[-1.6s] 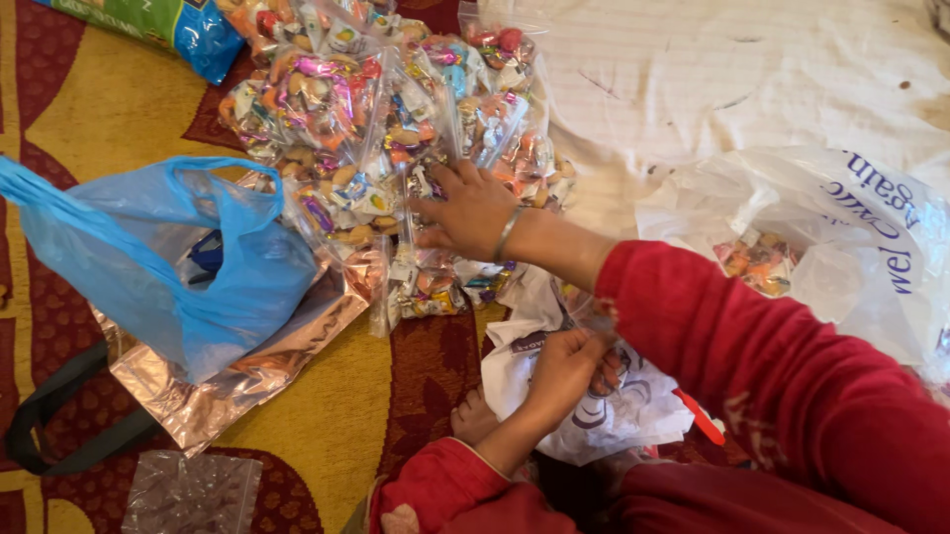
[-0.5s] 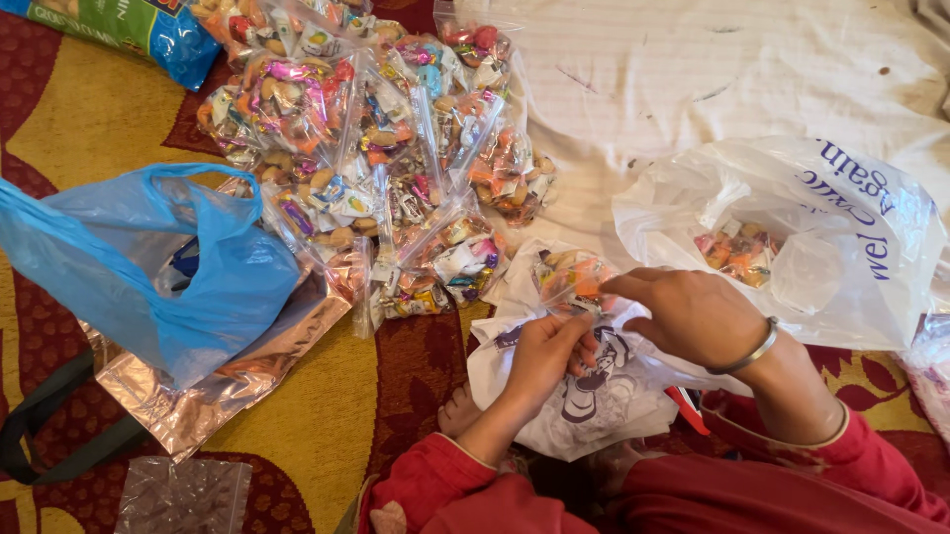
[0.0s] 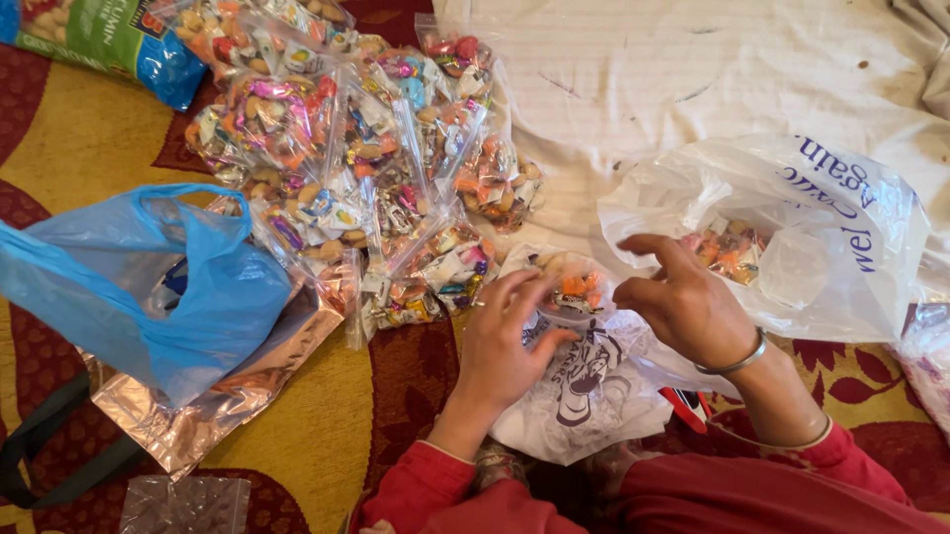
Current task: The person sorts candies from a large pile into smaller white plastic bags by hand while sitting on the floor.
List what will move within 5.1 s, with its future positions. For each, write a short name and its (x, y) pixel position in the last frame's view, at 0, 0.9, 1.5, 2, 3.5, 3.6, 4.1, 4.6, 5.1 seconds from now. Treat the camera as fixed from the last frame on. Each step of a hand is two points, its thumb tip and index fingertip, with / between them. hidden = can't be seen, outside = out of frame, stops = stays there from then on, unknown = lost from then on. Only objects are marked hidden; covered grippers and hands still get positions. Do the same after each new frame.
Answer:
left hand: (568, 333)/(548, 283) (539, 310)/(547, 289) (566, 308)/(568, 297) (577, 311)/(575, 302) (563, 321)/(562, 317) (561, 320)/(561, 315) (573, 306)/(568, 303) (575, 304)/(571, 298) (579, 302)/(577, 302)
right hand: (635, 303)/(623, 301) (628, 293)/(622, 284) (616, 299)/(607, 293) (602, 308)/(588, 298) (630, 302)/(611, 299) (630, 300)/(611, 296) (630, 289)/(623, 286) (608, 299)/(600, 290) (615, 297)/(604, 288)

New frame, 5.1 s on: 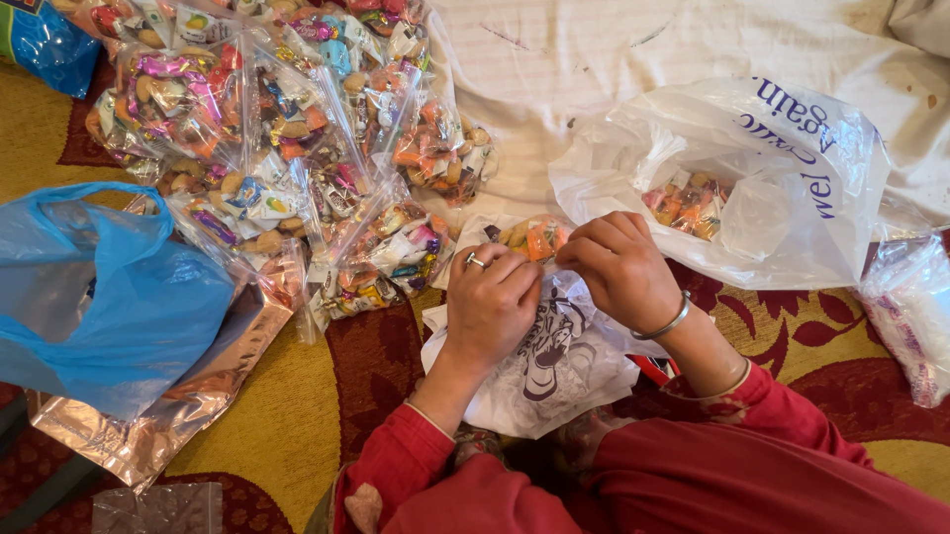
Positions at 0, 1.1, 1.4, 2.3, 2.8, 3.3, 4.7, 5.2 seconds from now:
zip pouch of orange candies and nuts: (530, 240) (526, 244) (529, 245) (524, 251) (542, 300) (582, 317) (684, 184) (684, 184)
zip pouch of mixed candies: (398, 243) (398, 243) (398, 243) (398, 243) (398, 243) (398, 243) (417, 242) (681, 263)
left hand: (538, 273)/(535, 274) (529, 281)/(523, 279) (518, 283)/(513, 281) (477, 272)/(471, 274) (548, 345)/(541, 286) (574, 378)/(559, 297) (437, 260)/(444, 263) (638, 237)/(626, 208)
right hand: (574, 265)/(562, 256) (589, 263)/(575, 256) (603, 253)/(585, 253) (587, 255)/(589, 250) (603, 229)/(587, 224) (583, 351)/(564, 323) (650, 293)/(670, 233) (676, 289)/(682, 240)

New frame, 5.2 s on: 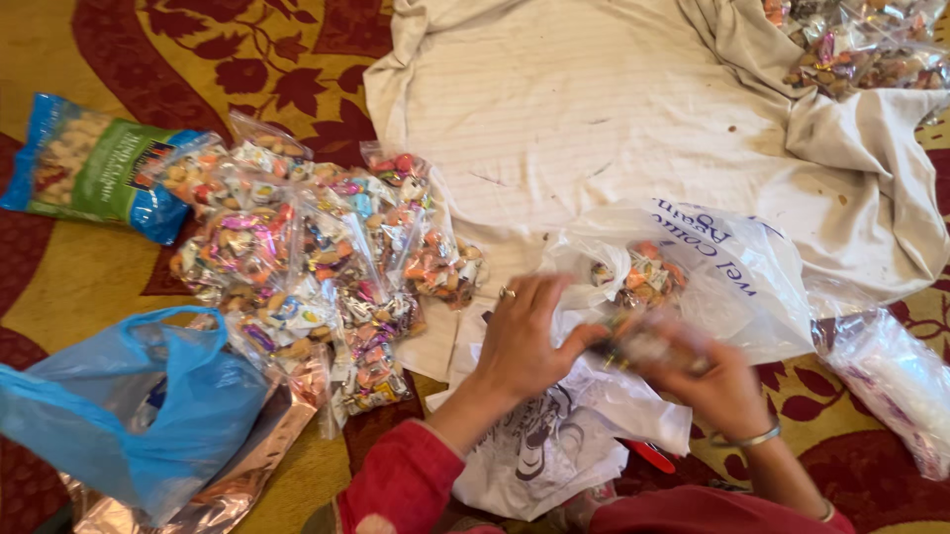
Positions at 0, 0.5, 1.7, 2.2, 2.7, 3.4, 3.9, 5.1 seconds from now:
white 'Welcome Again' plastic bag: (690, 282) (698, 279) (681, 280) (667, 297) (654, 318) (654, 292) (630, 310) (655, 296)
zip pouch of mixed candies: (646, 341) (634, 289) hidden hidden hidden hidden hidden hidden
zip pouch of mixed candies: (445, 267) (445, 267) (449, 255) (656, 347) hidden hidden hidden hidden
zip pouch of mixed candies: (408, 225) (408, 225) (408, 225) (408, 225) (408, 225) (391, 228) (610, 328) hidden
zip pouch of mixed candies: (374, 306) (374, 306) (374, 306) (374, 306) (374, 306) (374, 306) (374, 306) (399, 309)
left hand: (593, 319)/(583, 298) (576, 322)/(581, 326) (600, 460)/(591, 441) (540, 346)/(541, 257) (531, 370)/(540, 294) (525, 359)/(520, 347) (516, 349)/(514, 309) (553, 395)/(544, 391)
right hand: (652, 367)/(649, 324) (617, 314)/(624, 282) (457, 278)/(465, 229) (675, 389)/(628, 317) (658, 364)/(635, 310) (383, 272)/(377, 208) (650, 336)/(626, 310) (414, 322)/(392, 277)

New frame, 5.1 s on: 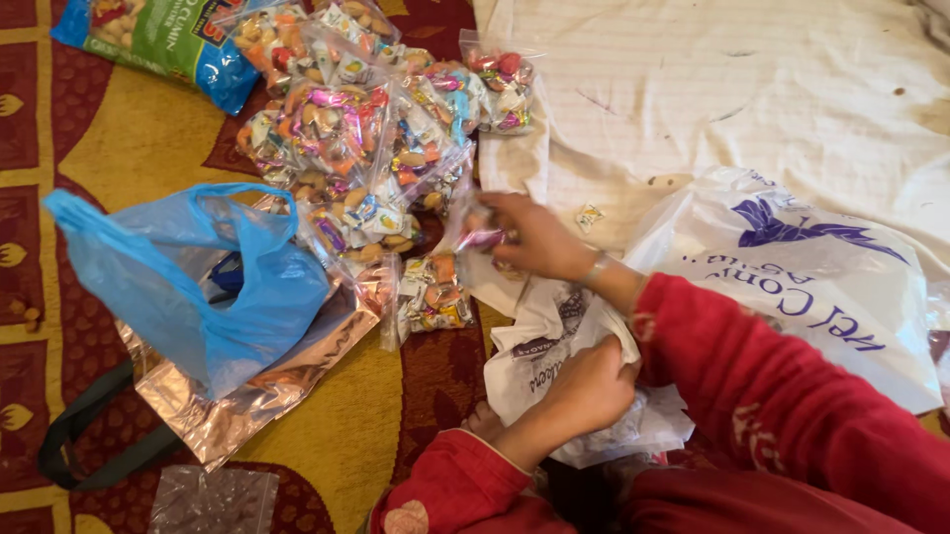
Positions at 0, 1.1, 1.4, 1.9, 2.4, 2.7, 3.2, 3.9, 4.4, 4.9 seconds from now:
white 'Welcome Again' plastic bag: (779, 282) (760, 279) (779, 283) (758, 286) (725, 286) (780, 271) stops
zip pouch of mixed candies: (482, 234) (736, 292) (736, 292) hidden hidden hidden hidden hidden hidden hidden
zip pouch of mixed candies: (430, 294) (430, 294) (423, 305) (702, 301) (710, 307) (733, 313) (733, 313) (733, 313) hidden hidden
zip pouch of almonds and candies: (364, 223) (364, 223) (364, 223) (364, 223) (364, 223) (364, 223) (371, 220) (730, 405) (825, 345) (875, 317)
left hand: (635, 361)/(621, 354) (631, 372)/(638, 348) (632, 399)/(621, 407) (631, 358)/(620, 367) (612, 324)/(627, 290) (392, 250)/(370, 248) (339, 233)/(333, 237) (645, 374)/(656, 367) (677, 408)/(637, 293) (720, 442)/(725, 345)
right hand: (496, 252)/(479, 197) (564, 353)/(538, 307) (439, 347)/(394, 286) (771, 309)/(682, 250) (706, 264)/(722, 234) (740, 328)/(730, 269) (771, 310)/(760, 265) (666, 432)/(654, 344) (851, 347)/(837, 307) (875, 328)/(881, 297)

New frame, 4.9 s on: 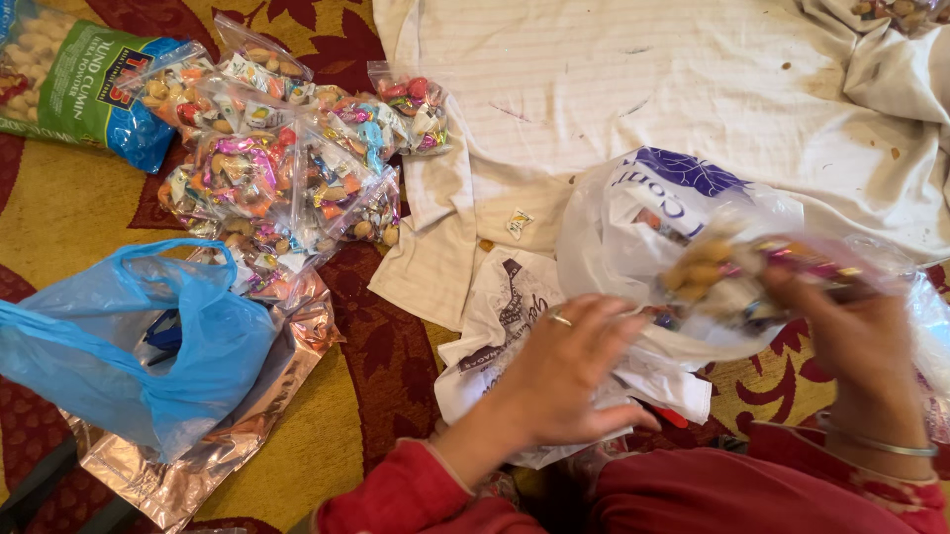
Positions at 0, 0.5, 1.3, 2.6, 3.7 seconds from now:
white 'Welcome Again' plastic bag: (675, 245) (699, 283) (548, 332) (551, 365) (551, 365)
zip pouch of almonds and candies: (757, 279) (792, 291) hidden hidden hidden
zip pouch with pink-wrapped candies: (245, 171) (245, 171) (245, 171) (371, 138) (540, 334)
left hand: (645, 419)/(635, 327) (619, 325)/(611, 331) (272, 468)/(297, 410) (316, 195)/(354, 236) (273, 194)/(258, 212)
right hand: (770, 286)/(771, 257) (834, 299)/(830, 275) (692, 297)/(688, 219) (710, 289)/(697, 265) (685, 383)/(653, 336)

